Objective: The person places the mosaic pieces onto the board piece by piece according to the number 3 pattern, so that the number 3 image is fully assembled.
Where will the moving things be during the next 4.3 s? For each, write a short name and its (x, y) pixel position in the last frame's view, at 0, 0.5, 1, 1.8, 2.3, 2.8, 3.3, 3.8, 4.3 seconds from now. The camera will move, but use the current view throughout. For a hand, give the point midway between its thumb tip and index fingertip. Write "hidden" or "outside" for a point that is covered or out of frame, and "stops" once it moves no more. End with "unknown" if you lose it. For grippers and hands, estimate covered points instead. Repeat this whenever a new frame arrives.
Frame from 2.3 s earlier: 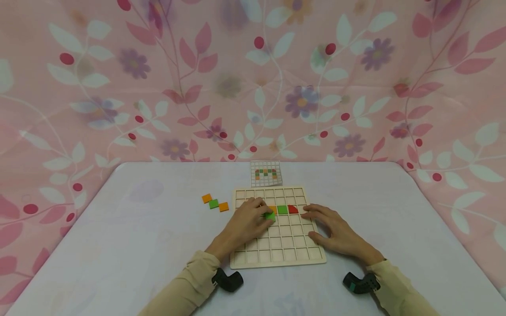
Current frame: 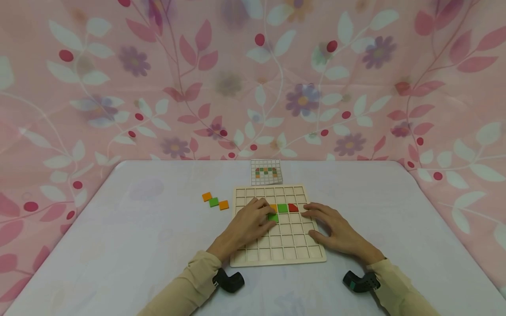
green square tile: (213, 202) (213, 202) (213, 202) (213, 202) (213, 202) (214, 201) (217, 193) (229, 196) hidden
left hand: (275, 220) (270, 216) (244, 201) (213, 200) (209, 204) (210, 204) (214, 197) (227, 198) unknown

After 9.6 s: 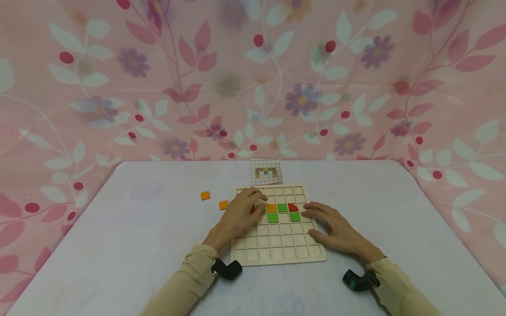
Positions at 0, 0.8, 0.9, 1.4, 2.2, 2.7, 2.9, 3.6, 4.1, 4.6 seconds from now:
orange square tile: (224, 205) (224, 205) (224, 205) (224, 205) (224, 206) (229, 207) (230, 208) (239, 215) (248, 223) (251, 228)
left hand: (265, 204) (232, 200) (231, 201) (226, 202) (225, 208) (228, 210) (230, 211) (240, 219) (247, 227) (251, 233)

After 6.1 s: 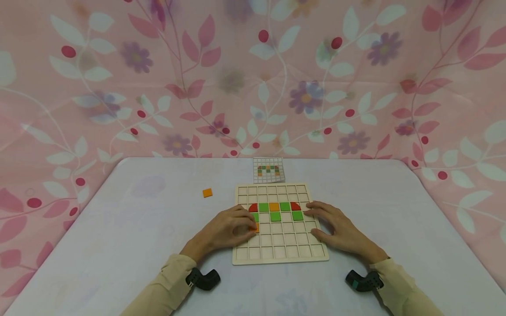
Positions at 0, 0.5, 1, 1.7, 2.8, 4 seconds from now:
orange square tile: (207, 192) (207, 192) (207, 192) (207, 192) (209, 192) (229, 198)
left hand: (254, 235) (250, 221) (234, 199) (214, 190) (209, 193) (230, 200)

